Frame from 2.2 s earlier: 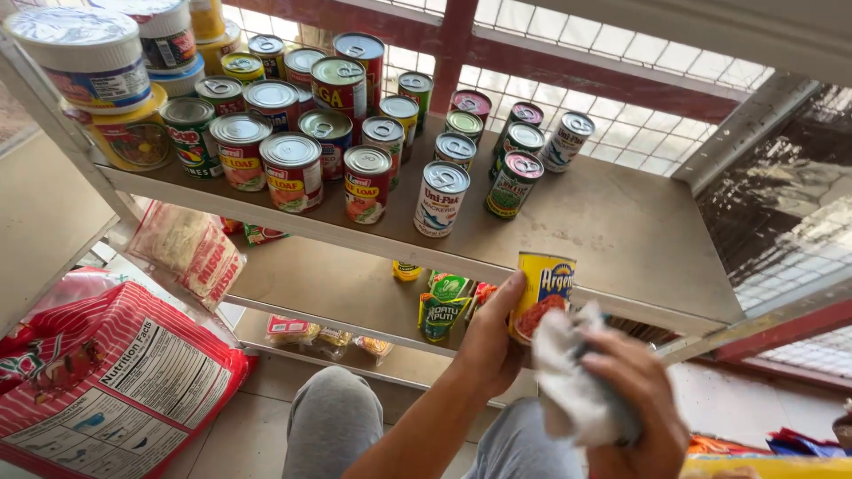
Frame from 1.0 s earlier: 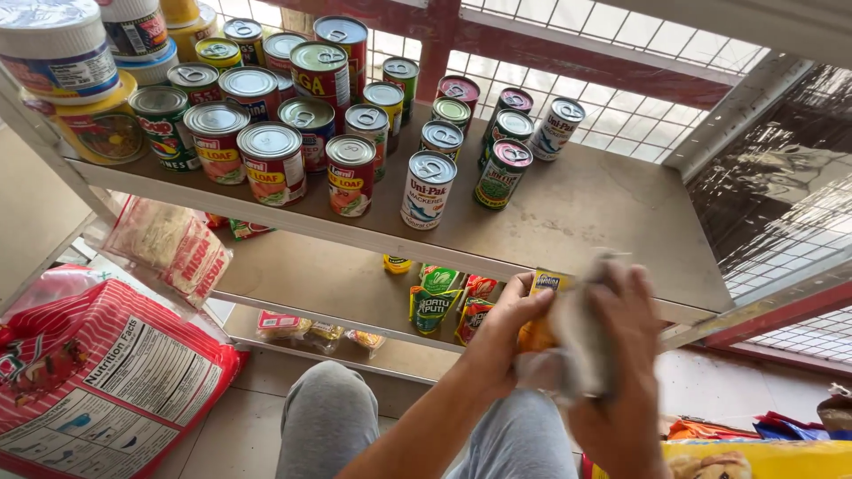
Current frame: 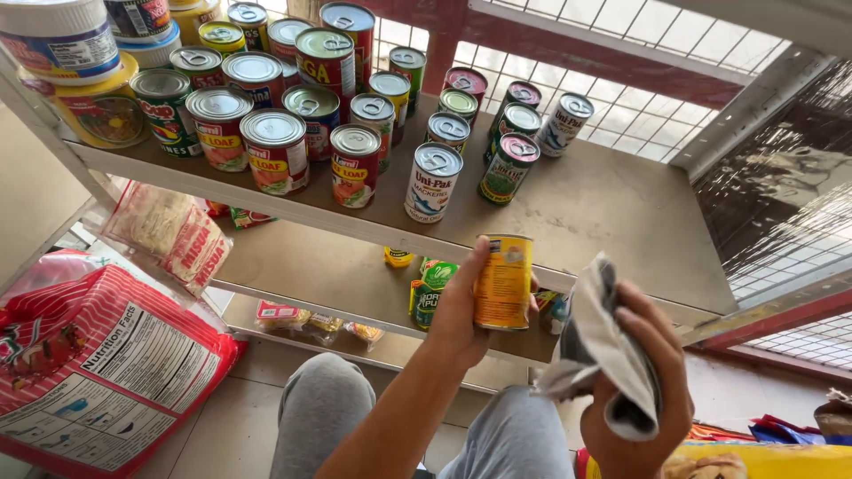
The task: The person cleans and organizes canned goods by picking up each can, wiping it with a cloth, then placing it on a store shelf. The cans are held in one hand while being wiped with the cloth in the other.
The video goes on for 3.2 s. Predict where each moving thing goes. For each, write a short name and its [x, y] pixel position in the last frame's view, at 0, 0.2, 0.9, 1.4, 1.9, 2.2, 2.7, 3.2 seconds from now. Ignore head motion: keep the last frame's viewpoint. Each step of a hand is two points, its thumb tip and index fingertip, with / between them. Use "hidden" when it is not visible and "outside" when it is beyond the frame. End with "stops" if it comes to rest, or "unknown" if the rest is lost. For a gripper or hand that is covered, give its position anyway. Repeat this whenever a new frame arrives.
yellow Argentina can: [503, 282] [508, 280] [525, 274] [509, 266] [514, 254] [523, 291] stops
white and grey cloth: [602, 349] [515, 313] [515, 353] [514, 332] [515, 322] [592, 342] [532, 370] [544, 376]
left hand: [481, 244]/[522, 259] [480, 257]/[526, 264] [496, 263]/[533, 266] [506, 270]/[513, 256] [504, 263]/[520, 254] [510, 259]/[513, 253] [502, 261]/[531, 276] [505, 257]/[506, 263]
right hand: [586, 350]/[620, 310] [511, 338]/[539, 288] [517, 377]/[515, 331] [512, 350]/[527, 301] [519, 353]/[533, 287] [591, 340]/[617, 311] [538, 389]/[529, 341] [536, 397]/[551, 349]

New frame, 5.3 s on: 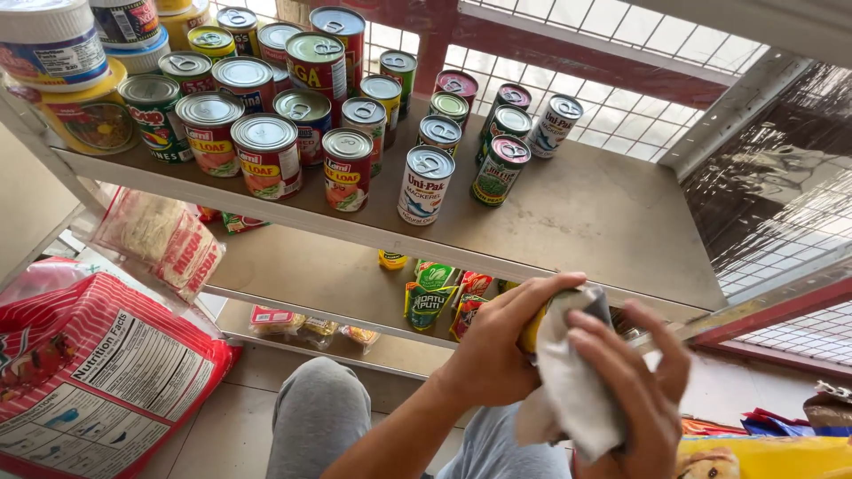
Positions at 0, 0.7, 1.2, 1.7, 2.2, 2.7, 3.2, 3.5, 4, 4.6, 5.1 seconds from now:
yellow Argentina can: [535, 330] [547, 340] [554, 336] [561, 343] [541, 337] [532, 314] [525, 295] [534, 311] stops
white and grey cloth: [572, 377] [582, 388] [581, 401] [617, 381] [575, 365] [535, 344] [550, 345] [574, 366] [600, 366] [579, 357] [570, 350]
left hand: [577, 361]/[572, 280] [570, 378]/[565, 264] [575, 371]/[564, 263] [577, 378]/[572, 267] [568, 372]/[561, 250] [528, 272]/[553, 279] [524, 287]/[550, 287] [529, 281]/[541, 279] [542, 285]/[532, 281] [551, 286]/[538, 285] [547, 285]/[539, 284]
right hand: [547, 449]/[565, 406] [553, 399]/[573, 353] [574, 398]/[588, 361] [613, 369]/[618, 344] [564, 371]/[579, 334] [535, 368]/[553, 307] [540, 363]/[573, 308] [563, 372]/[587, 328] [590, 358]/[630, 334] [543, 356]/[597, 321] [530, 368]/[582, 303]

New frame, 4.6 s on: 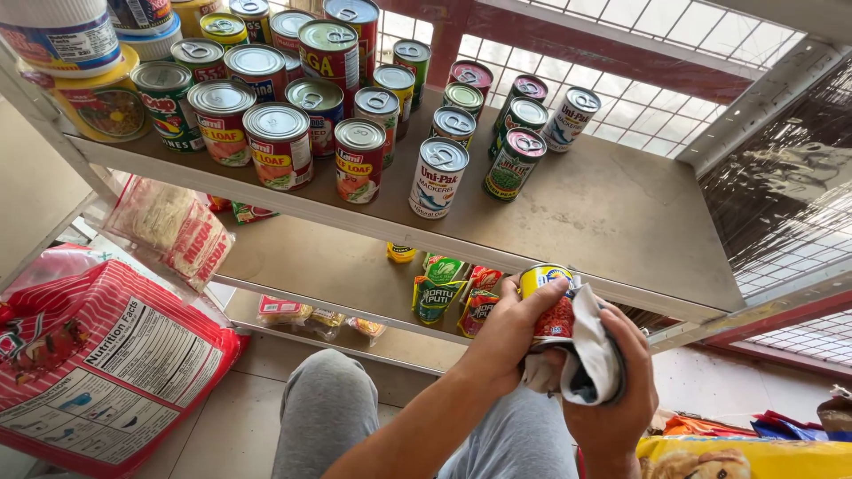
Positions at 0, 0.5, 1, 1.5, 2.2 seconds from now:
yellow Argentina can: [550, 306] [545, 303] [548, 305] [551, 306] [542, 202]
white and grey cloth: [586, 350] [576, 343] [581, 356] [582, 371] [494, 418]
left hand: [558, 278]/[544, 277] [553, 277]/[545, 276] [552, 274]/[537, 265] [563, 283]/[518, 244] [559, 221]/[531, 161]
right hand: [549, 349]/[605, 313] [535, 361]/[590, 295] [553, 364]/[596, 318] [567, 361]/[591, 330] [489, 417]/[498, 394]

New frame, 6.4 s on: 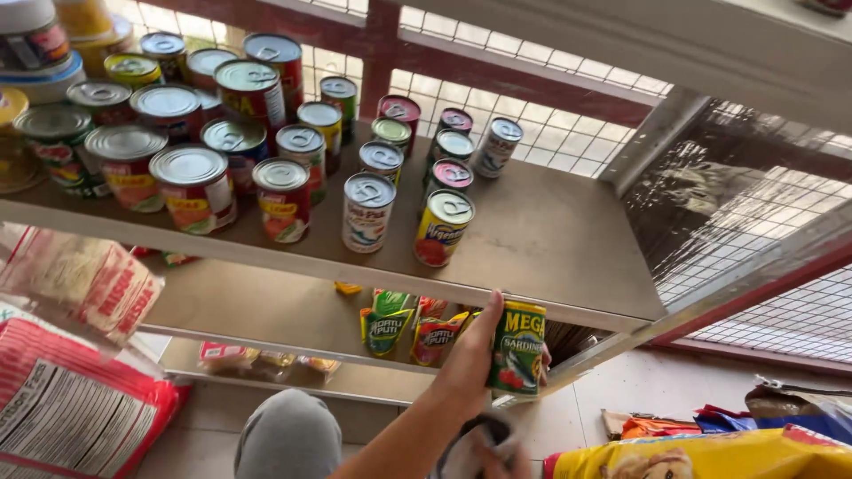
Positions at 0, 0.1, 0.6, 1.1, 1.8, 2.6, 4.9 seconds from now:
green Mega sardines can: [518, 347] [508, 341] [517, 355] [528, 369] [533, 371] [500, 358] [529, 389]
white and grey cloth: hidden [511, 432] [513, 368] [605, 412] [590, 404] [514, 407] [561, 411]
left hand: [493, 291]/[539, 324] [479, 289]/[532, 322] [486, 303]/[533, 314] [539, 345]/[551, 342] [542, 364]/[549, 318] [503, 325]/[530, 310] [508, 329]/[527, 322]

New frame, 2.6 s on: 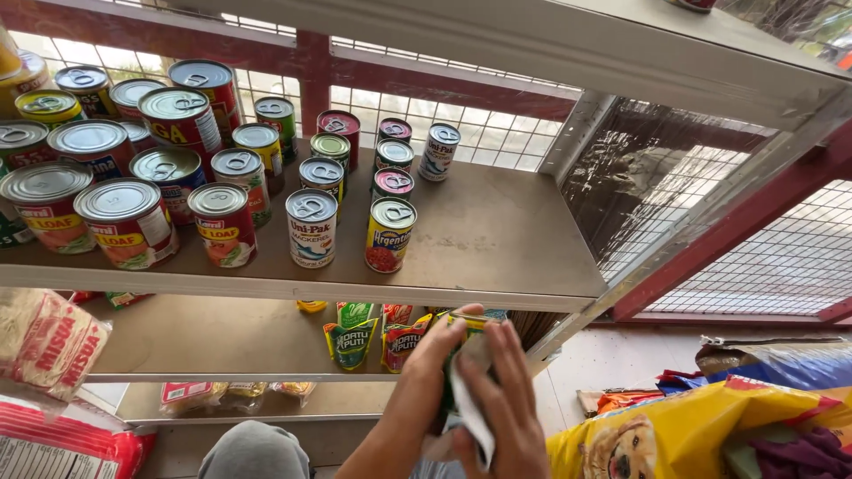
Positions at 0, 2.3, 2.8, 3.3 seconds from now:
green Mega sardines can: [455, 359] [484, 386] [489, 397] [462, 358]
white and grey cloth: [469, 406] [512, 402] [516, 431] [483, 445]
left hand: [454, 327]/[480, 308] [457, 330]/[477, 320] [469, 339]/[504, 356] [425, 313]/[463, 305]
right hand: [470, 412]/[477, 354] outside/[471, 431] [523, 448]/[513, 391] [521, 477]/[519, 425]

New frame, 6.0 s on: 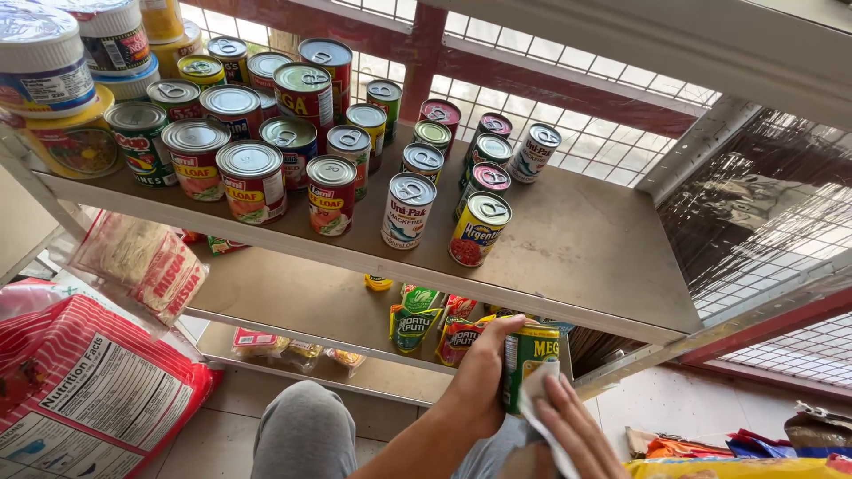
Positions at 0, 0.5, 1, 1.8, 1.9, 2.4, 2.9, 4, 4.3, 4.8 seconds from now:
green Mega sardines can: [531, 367] [525, 346] [537, 359] [531, 373] [527, 369] [545, 380] [563, 393] [541, 371] [552, 344] [553, 373]
white and grey cloth: [543, 419] [524, 412] [593, 393] [556, 402] [525, 443] [576, 422] hidden [588, 447] [541, 419] [577, 426]
left hand: [516, 319]/[546, 330] [520, 315]/[532, 316] [529, 322]/[546, 309] [523, 319]/[537, 325] [518, 312]/[537, 325] [520, 315]/[551, 326] [552, 343]/[559, 338] [523, 329]/[550, 342] [522, 332]/[556, 359] [537, 333]/[574, 358]
right hand: [551, 415]/[551, 387] [543, 416]/[555, 372] outside/[564, 429] [574, 433]/[562, 367] [546, 436]/[543, 390] [601, 447]/[586, 382] unknown

